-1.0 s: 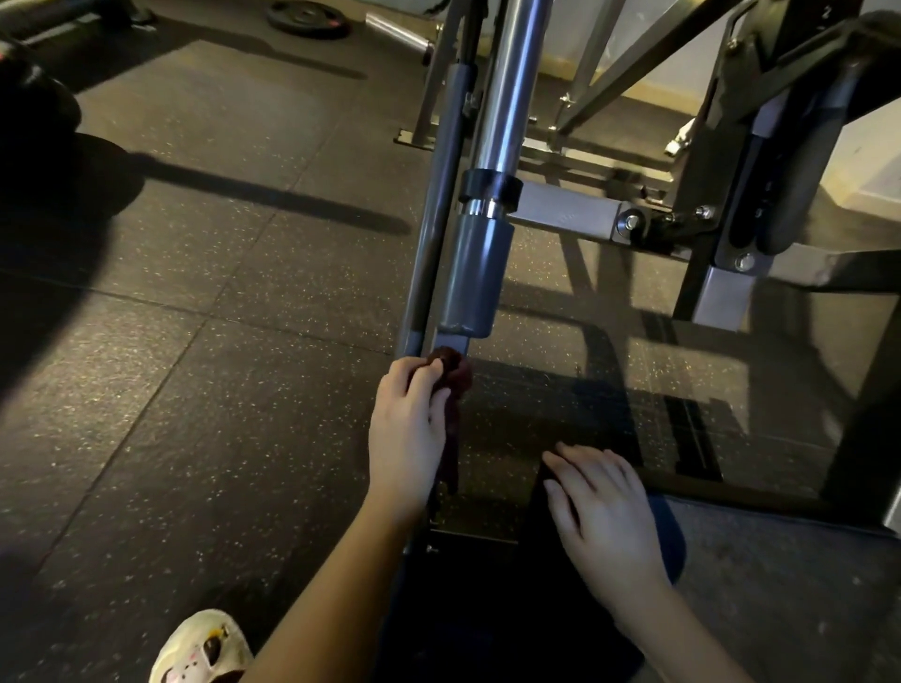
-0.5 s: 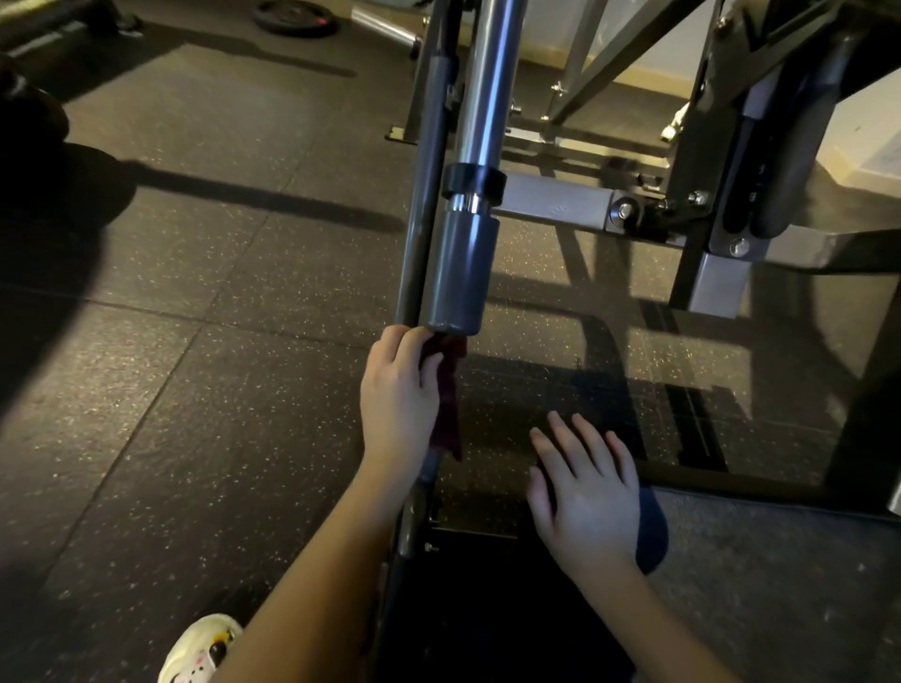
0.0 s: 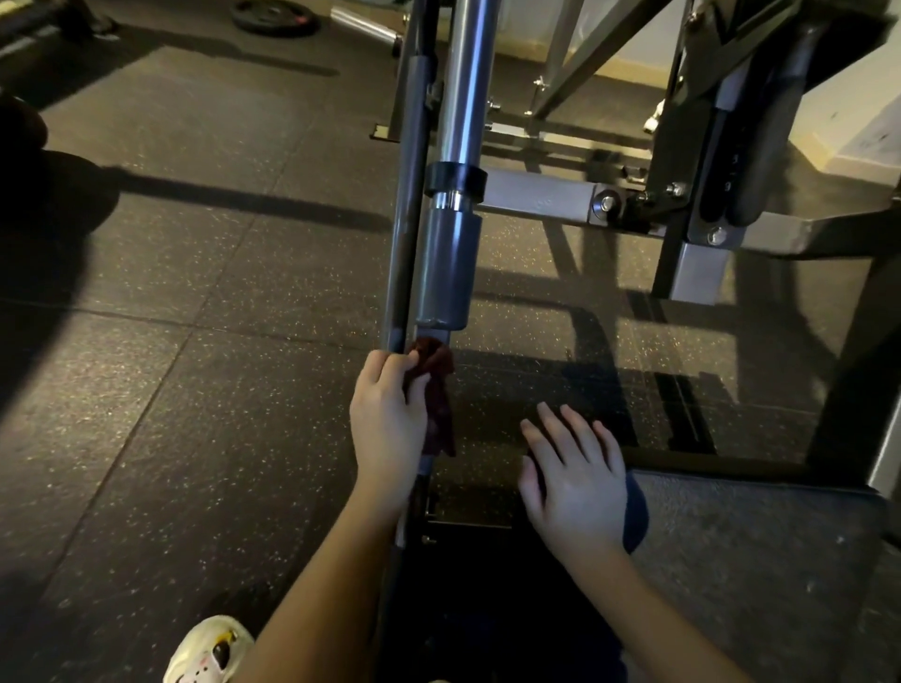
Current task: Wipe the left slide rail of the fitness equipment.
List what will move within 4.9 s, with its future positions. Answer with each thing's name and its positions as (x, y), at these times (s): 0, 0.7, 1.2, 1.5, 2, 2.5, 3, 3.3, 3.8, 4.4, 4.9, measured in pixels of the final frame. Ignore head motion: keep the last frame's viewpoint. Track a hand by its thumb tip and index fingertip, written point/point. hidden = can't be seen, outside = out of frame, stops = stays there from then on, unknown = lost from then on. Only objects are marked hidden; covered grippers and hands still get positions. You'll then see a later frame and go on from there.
dark red towel: (435, 383) (419, 439) (439, 431) (433, 446) (392, 388) (394, 372) (394, 362) (384, 427) (394, 360) (392, 376) (407, 465)
left hand: (420, 376)/(414, 358) (404, 434)/(403, 420) (428, 425)/(427, 406) (425, 448)/(423, 432) (380, 401)/(379, 383) (380, 374)/(378, 355) (383, 362)/(378, 348) (383, 443)/(378, 435) (387, 373)/(381, 366) (383, 385)/(381, 376) (401, 471)/(400, 449)
right hand: (530, 454)/(532, 429) (528, 454)/(533, 427) (522, 450)/(538, 423) (520, 449)/(535, 417) (425, 419)/(414, 367) (432, 436)/(422, 384) (430, 433)/(420, 377) (427, 436)/(420, 378) (430, 435)/(422, 377) (436, 434)/(420, 376) (449, 457)/(435, 409)

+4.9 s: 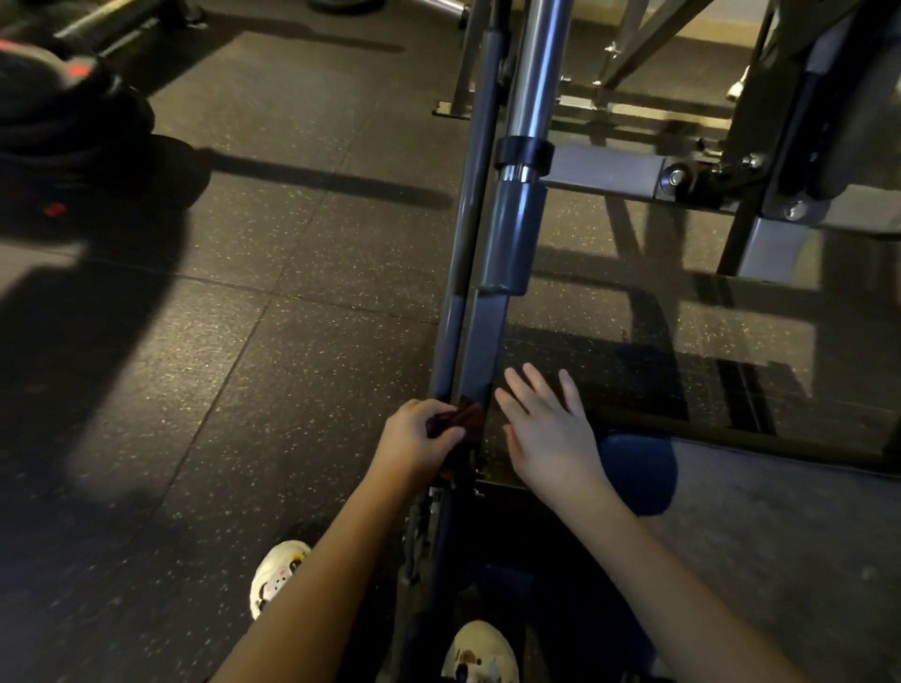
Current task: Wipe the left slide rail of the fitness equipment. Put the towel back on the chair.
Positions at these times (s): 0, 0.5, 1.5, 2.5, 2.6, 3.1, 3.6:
dark red towel: (463, 421) (483, 438) (471, 455) (300, 476) (188, 462) hidden hidden
left hand: (457, 425)/(457, 407) (476, 426)/(477, 420) (468, 443)/(469, 440) (294, 440)/(290, 429) (176, 441)/(172, 429) unknown
right hand: (503, 415)/(492, 371) (571, 467)/(574, 420) (564, 463)/(574, 419) (428, 443)/(417, 413) (304, 439)/(295, 406) unknown

